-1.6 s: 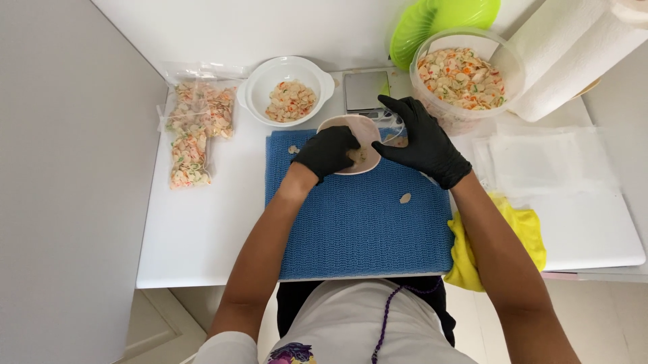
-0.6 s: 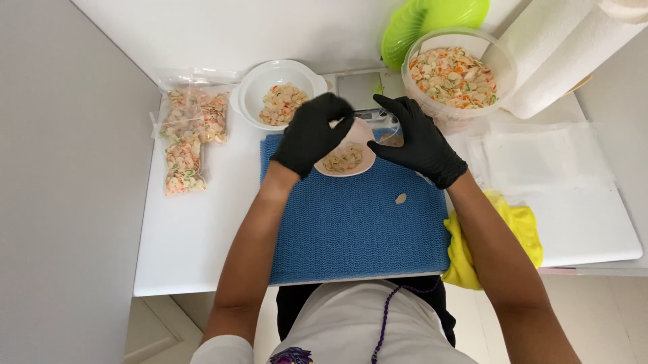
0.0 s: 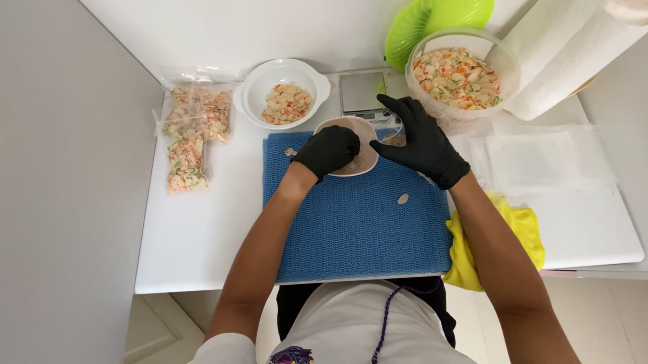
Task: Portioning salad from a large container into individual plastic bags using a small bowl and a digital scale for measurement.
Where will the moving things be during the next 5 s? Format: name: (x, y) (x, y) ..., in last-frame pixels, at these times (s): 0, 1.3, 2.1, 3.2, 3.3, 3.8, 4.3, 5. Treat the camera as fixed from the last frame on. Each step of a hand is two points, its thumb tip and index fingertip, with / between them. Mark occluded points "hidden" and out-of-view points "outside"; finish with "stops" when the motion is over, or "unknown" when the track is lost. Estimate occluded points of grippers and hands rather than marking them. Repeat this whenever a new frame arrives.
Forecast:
clear zip bag of salad: (393, 134) (392, 134) (391, 135) (431, 125) (433, 131) (378, 129) (387, 135) (405, 123)
left hand: (360, 158)/(360, 143) (380, 115)/(380, 108) (353, 146)/(354, 137) (349, 104)/(347, 85) (352, 111)/(346, 83) (406, 175)/(376, 102) (374, 168)/(351, 88) (332, 143)/(311, 146)
right hand: (370, 145)/(380, 97) (370, 146)/(378, 96) (369, 146)/(378, 98) (410, 112)/(433, 64) (433, 99)/(452, 60) (375, 105)/(406, 58) (362, 121)/(403, 69) (387, 117)/(406, 70)

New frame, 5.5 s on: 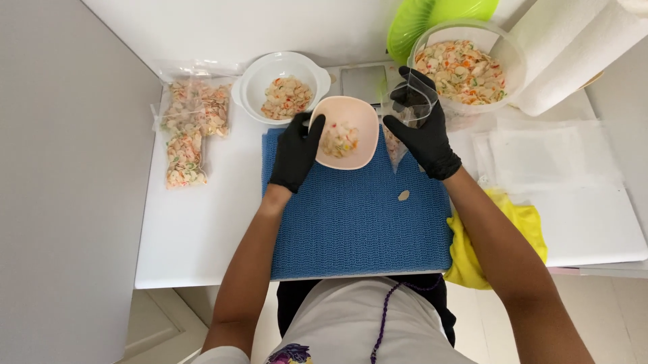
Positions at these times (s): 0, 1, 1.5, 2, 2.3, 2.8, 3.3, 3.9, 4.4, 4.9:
small pink bowl: (344, 132) (342, 141) (342, 141) (342, 141) (342, 141) (342, 141) (342, 141) (339, 139) (338, 128) (335, 44)
left hand: (325, 115)/(317, 120) (347, 161)/(351, 135) (349, 158)/(358, 139) (342, 141)/(345, 136) (346, 103)/(352, 99) (410, 85)/(411, 89) (347, 128)/(351, 116) (330, 143)/(306, 143) (321, 102)/(316, 105) (287, 33)/(297, 21)
right hand: (382, 113)/(406, 69) (383, 112)/(406, 69) (382, 113)/(406, 69) (381, 114)/(407, 72) (387, 117)/(405, 79) (390, 118)/(406, 86) (382, 115)/(406, 74) (387, 112)/(414, 67) (379, 103)/(437, 60) (372, 115)/(421, 63)

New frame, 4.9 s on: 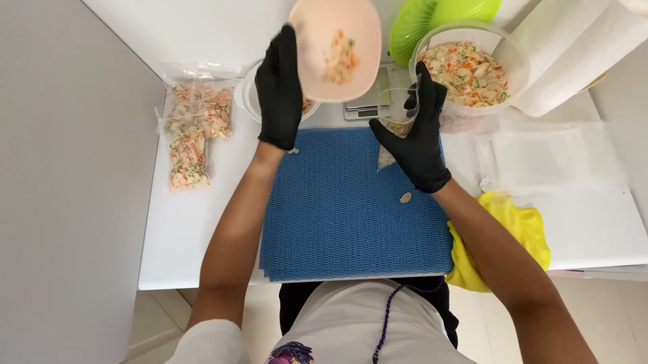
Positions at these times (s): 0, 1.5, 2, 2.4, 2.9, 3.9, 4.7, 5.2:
small pink bowl: (335, 49) (426, 54) (430, 53) (346, 83) (360, 134) (373, 75) stops
clear zip bag of salad: (396, 123) (398, 127) (399, 126) (423, 115) (432, 112) (431, 112) (428, 113) (426, 114)
left hand: (288, 38)/(298, 26) (399, 91)/(394, 36) (398, 91)/(394, 35) (303, 85)/(299, 66) (329, 121)/(332, 136) (351, 57)/(343, 59) (352, 127)/(350, 113) (350, 129)/(349, 116)
right hand: (373, 118)/(421, 67) (377, 116)/(425, 75) (378, 117)/(427, 75) (401, 103)/(460, 65) (429, 91)/(499, 75) (420, 98)/(477, 64) (417, 99)/(471, 66) (414, 100)/(466, 67)

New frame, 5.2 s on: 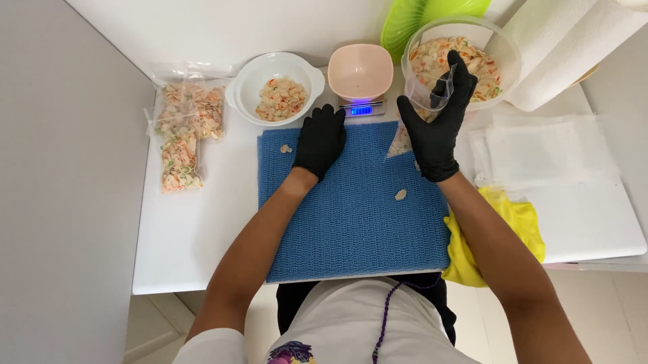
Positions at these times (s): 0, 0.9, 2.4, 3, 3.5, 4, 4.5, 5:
clear zip bag of salad: (417, 109) (366, 128) (359, 137) (358, 138) (359, 141) (360, 147) (361, 145) (400, 116)
left hand: (343, 127)/(341, 113) (350, 118)/(345, 99) (341, 112)/(335, 109) (338, 113)/(338, 111) (354, 125)/(347, 116) (358, 133)/(358, 125) (362, 127)/(359, 120) (368, 141)/(356, 101)
right hand: (406, 96)/(456, 61) (373, 111)/(381, 94) (374, 108)/(386, 99) (378, 110)/(384, 104) (373, 118)/(381, 113) (365, 131)/(368, 125) (366, 127)/(369, 121) (456, 62)/(448, 58)

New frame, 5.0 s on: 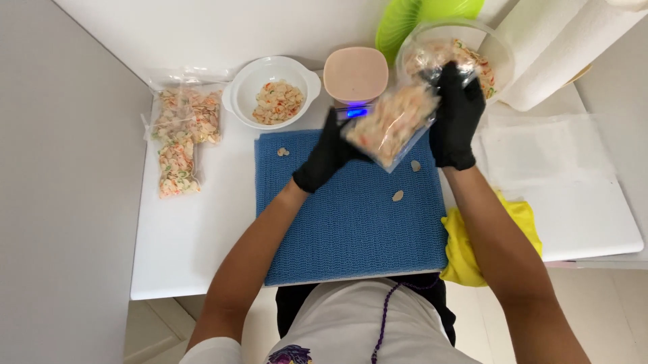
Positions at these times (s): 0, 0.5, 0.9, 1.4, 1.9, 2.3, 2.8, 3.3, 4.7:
clear zip bag of salad: (397, 117) (372, 134) (370, 144) (343, 141) (194, 138) (206, 151) (214, 156) stops
left hand: (365, 143)/(353, 103) (340, 114)/(350, 113) (385, 153)/(367, 127) (358, 150)/(328, 129) (207, 150)/(172, 138) (214, 150)/(175, 128) (346, 160)/(336, 151) (374, 185)/(350, 178) (368, 141)/(363, 138)
right hand: (451, 64)/(443, 60) (403, 83)/(407, 85) (393, 96)/(397, 95) (373, 105)/(372, 108) (356, 119)/(355, 125) (358, 119)/(358, 131) (349, 159)/(363, 174) (349, 159)/(361, 174) (427, 95)/(435, 73)

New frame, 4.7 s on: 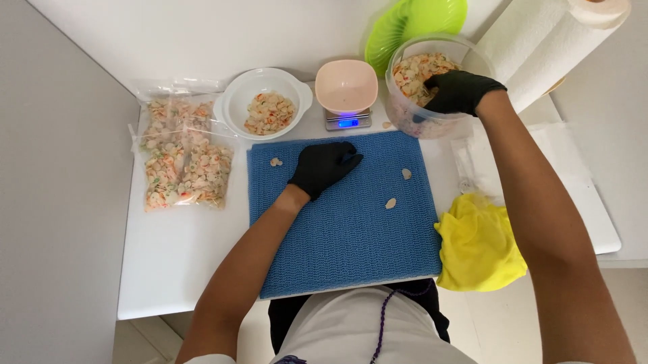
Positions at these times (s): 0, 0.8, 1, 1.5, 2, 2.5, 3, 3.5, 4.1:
handful of salad: hidden hidden (433, 80) (440, 64) (441, 61) (435, 39) (333, 61) (344, 92) (344, 92)
right hand: (416, 107)/(422, 87) (420, 112)/(426, 81) (426, 100)/(427, 68) (431, 81)/(432, 64) (434, 81)/(435, 61) (430, 63)/(425, 44) (333, 80)/(332, 67) (337, 87)/(334, 64) (411, 102)/(415, 61)

